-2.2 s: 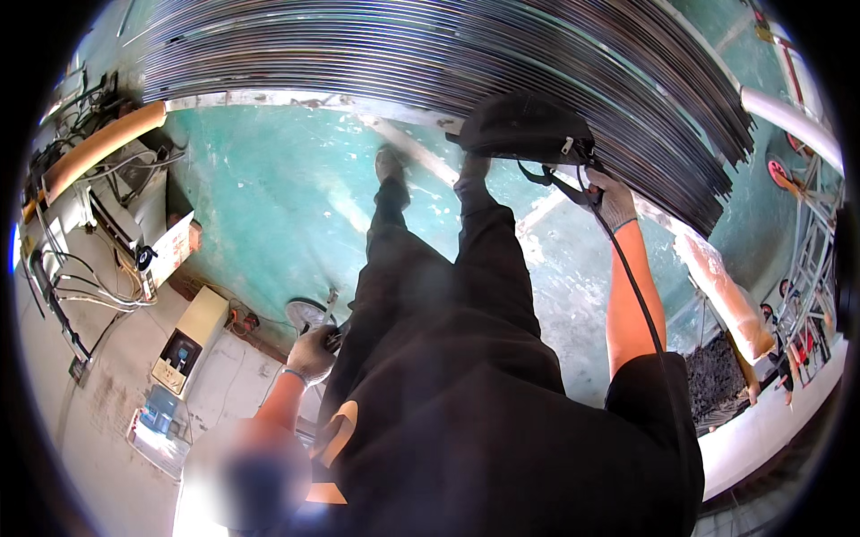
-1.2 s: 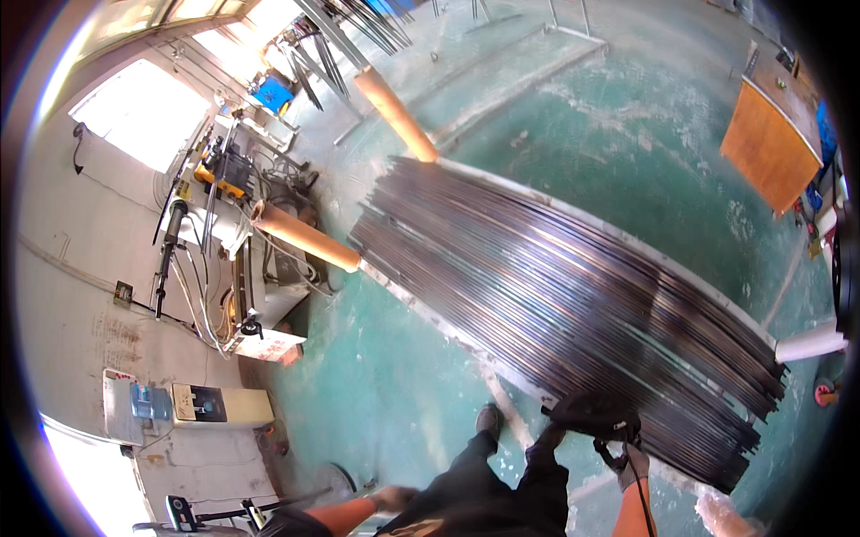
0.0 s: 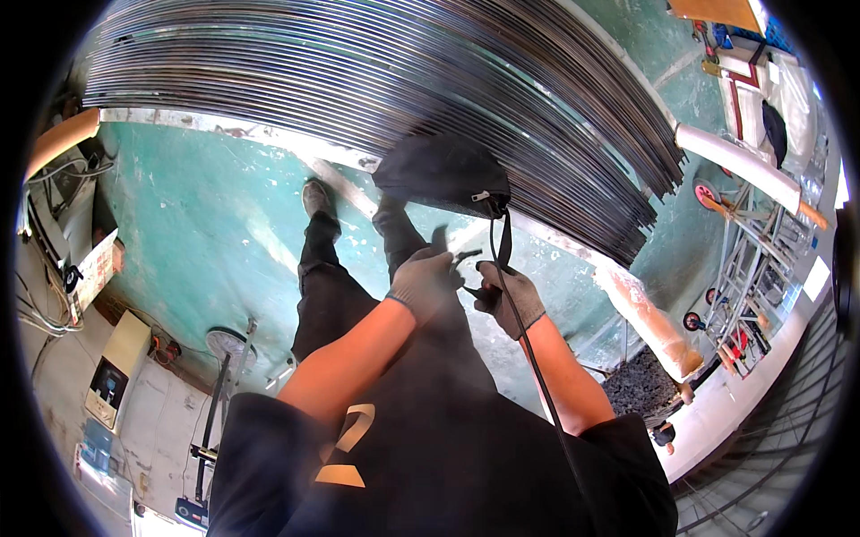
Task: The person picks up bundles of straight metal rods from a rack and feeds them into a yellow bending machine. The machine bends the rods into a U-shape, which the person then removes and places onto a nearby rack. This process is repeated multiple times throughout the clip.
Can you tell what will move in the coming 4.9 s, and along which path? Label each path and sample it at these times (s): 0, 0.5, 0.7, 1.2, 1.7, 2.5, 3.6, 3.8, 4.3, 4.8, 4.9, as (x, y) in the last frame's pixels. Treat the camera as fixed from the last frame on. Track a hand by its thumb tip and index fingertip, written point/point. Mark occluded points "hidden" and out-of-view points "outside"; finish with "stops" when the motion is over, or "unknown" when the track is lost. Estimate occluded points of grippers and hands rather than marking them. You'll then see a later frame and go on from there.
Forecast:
black waist bag: (442, 175) (430, 174) (455, 162) (466, 192) (462, 205) (439, 272) hidden hidden hidden hidden hidden
left hand: (444, 258)/(447, 255) (430, 319)/(427, 312) (439, 324)/(431, 318) (419, 360)/(420, 347) (324, 346)/(322, 339) (395, 314)/(387, 254) (327, 399)/(323, 389) (334, 398)/(329, 388) (346, 401)/(341, 391) (356, 401)/(351, 391) (357, 401)/(352, 391)
right hand: (490, 265)/(479, 270) (460, 153)/(468, 139) (381, 190)/(388, 160) (483, 133)/(473, 127) (543, 145)/(544, 149) (449, 294)/(441, 229) (517, 387)/(514, 366) (524, 380)/(521, 360) (540, 376)/(537, 357) (555, 368)/(550, 348) (557, 367)/(551, 347)

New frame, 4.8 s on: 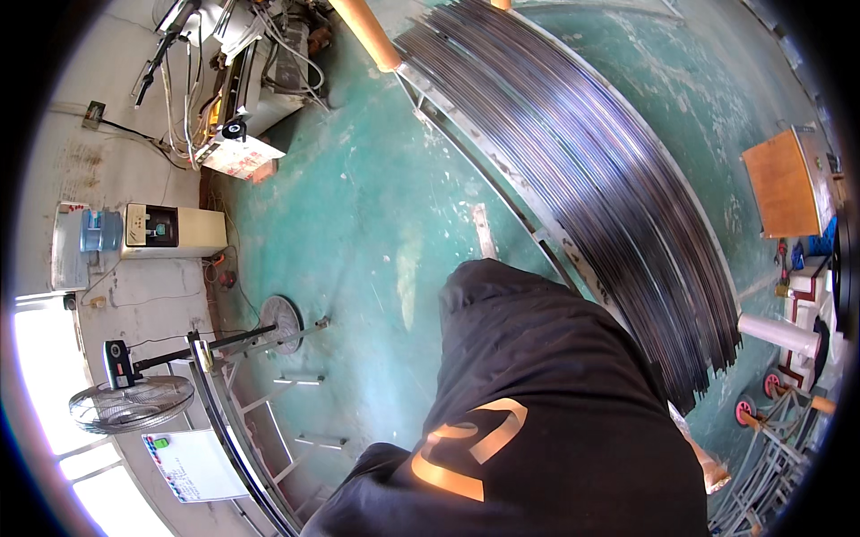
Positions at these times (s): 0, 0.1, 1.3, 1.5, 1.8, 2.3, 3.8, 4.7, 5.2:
black waist bag: hidden hidden (607, 431) (609, 430) (618, 426) (575, 321) (307, 99) (227, 124) (229, 118)
left hand: (429, 409)/(429, 400) (429, 410)/(430, 401) (364, 411)/(364, 401) (361, 371)/(359, 358) (356, 370)/(357, 353) (338, 350)/(339, 335) (274, 174)/(275, 173) (224, 135)/(221, 133) (234, 114)/(230, 119)
right hand: (633, 428)/(630, 415) (633, 428)/(631, 415) (661, 383)/(644, 381) (661, 359)/(648, 373) (647, 385)/(637, 395) (597, 328)/(587, 339) (285, 87)/(295, 96) (230, 116)/(237, 112) (226, 116)/(234, 104)

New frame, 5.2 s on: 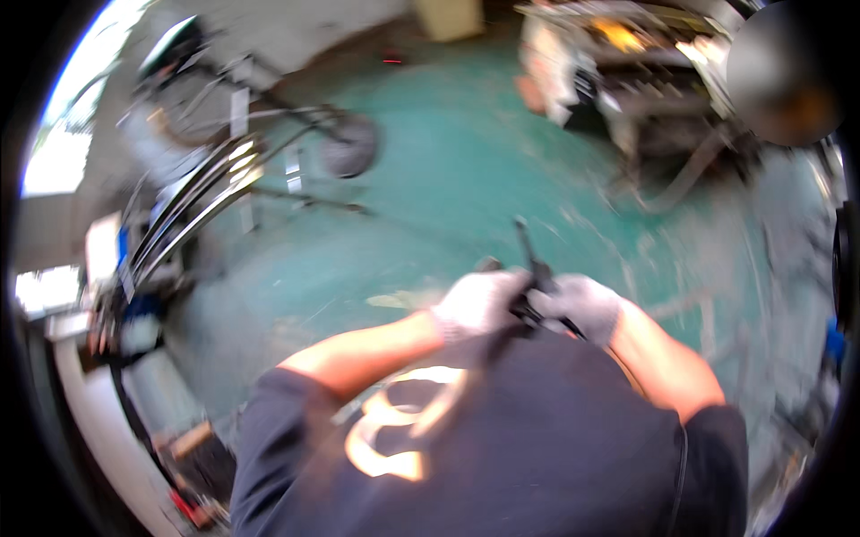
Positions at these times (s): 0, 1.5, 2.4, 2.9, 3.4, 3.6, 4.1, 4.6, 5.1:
left hand: (529, 319)/(532, 287) (607, 94)/(602, 101) (710, 105)/(713, 118) (710, 104)/(717, 117) (693, 100)/(699, 112) (705, 97)/(710, 111) (703, 102)/(712, 118) (692, 210)/(694, 210) (741, 177)/(738, 178)
right hand: (532, 298)/(548, 319) (689, 234)/(681, 244) (764, 140)/(759, 138) (765, 137)/(758, 136) (768, 129)/(762, 127) (769, 130)/(761, 127) (774, 143)/(758, 142) (780, 242)/(772, 247) (789, 238)/(784, 241)

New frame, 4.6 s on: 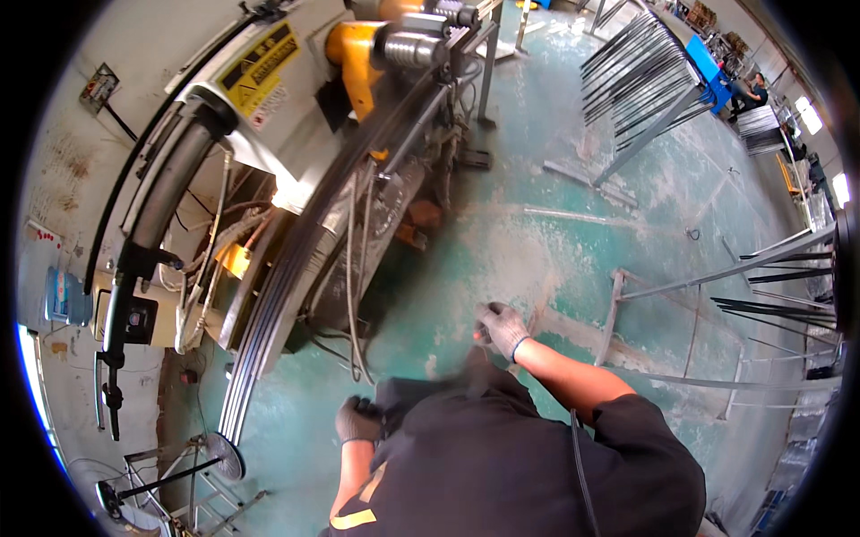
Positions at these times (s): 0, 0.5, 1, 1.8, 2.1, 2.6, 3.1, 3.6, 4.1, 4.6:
bundle of dark metal rods: (396, 101) (396, 101) (396, 101) (396, 101) (396, 101) (396, 101) (396, 101) (439, 52) (419, 75) (432, 90)
left hand: (355, 401)/(356, 400) (378, 296)/(380, 296) (384, 287)/(385, 289) (413, 333)/(411, 334) (406, 315)/(406, 316) (391, 266)/(393, 271) (286, 217)/(298, 206) outside outside outside
right hand: (478, 305)/(478, 319) (520, 235)/(521, 241) (574, 215)/(581, 220) (516, 168)/(518, 166) (524, 226)/(525, 224) (545, 214)/(550, 216) (513, 113)/(511, 120) (477, 43)/(475, 48) outside (473, 38)/(470, 39)

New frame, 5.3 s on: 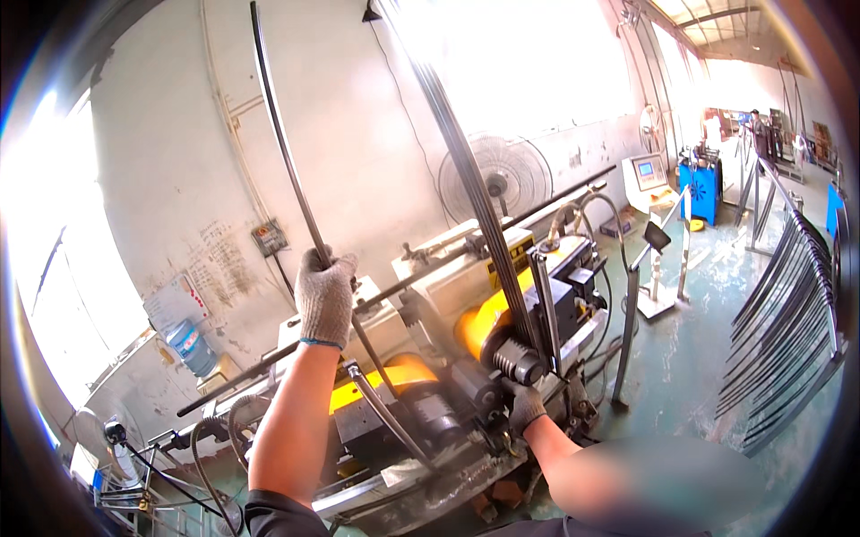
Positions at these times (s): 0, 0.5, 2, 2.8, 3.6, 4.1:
bundle of dark metal rods: (490, 416) (487, 418) (496, 409) (448, 533) hidden hidden
left hand: (349, 253)/(339, 254) (328, 252)/(315, 250) (321, 266)/(310, 256) unknown
right hand: (502, 386)/(498, 381) (491, 380)/(485, 375) (499, 380)/(496, 385) (424, 486)/(420, 487) unknown

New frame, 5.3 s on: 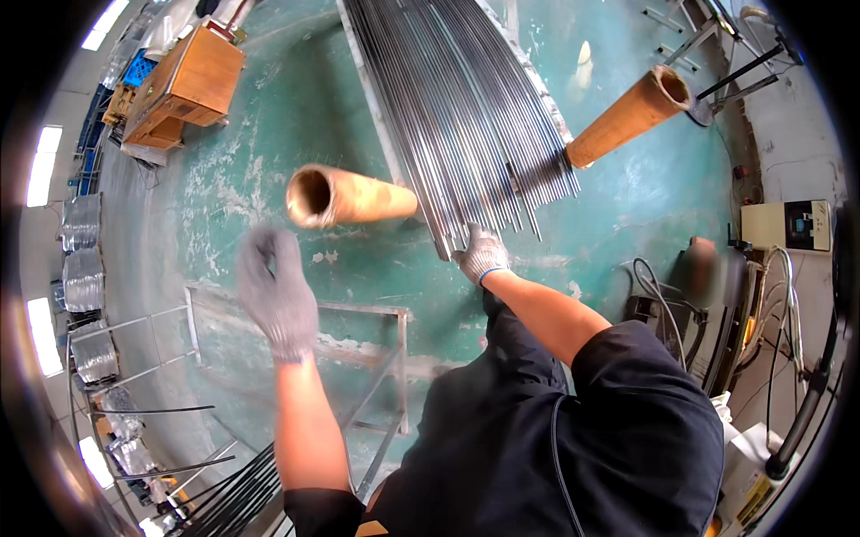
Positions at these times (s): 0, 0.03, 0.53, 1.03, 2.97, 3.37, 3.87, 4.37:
bundle of dark metal rods: (403, 114) (403, 114) (416, 89) (421, 91) outside outside outside outside
left hand: (287, 240)/(288, 233) (280, 201)/(281, 195) (295, 165)/(302, 174) (297, 173)/(304, 180) (679, 416)/(681, 408) (728, 485)/(735, 475) (768, 381)/(760, 387) (753, 401)/(746, 411)
right hand: (455, 253)/(470, 226) (457, 248)/(473, 222) (439, 213)/(447, 201) (453, 216)/(458, 213) (557, 526)/(563, 518) outside outside outside/(652, 536)

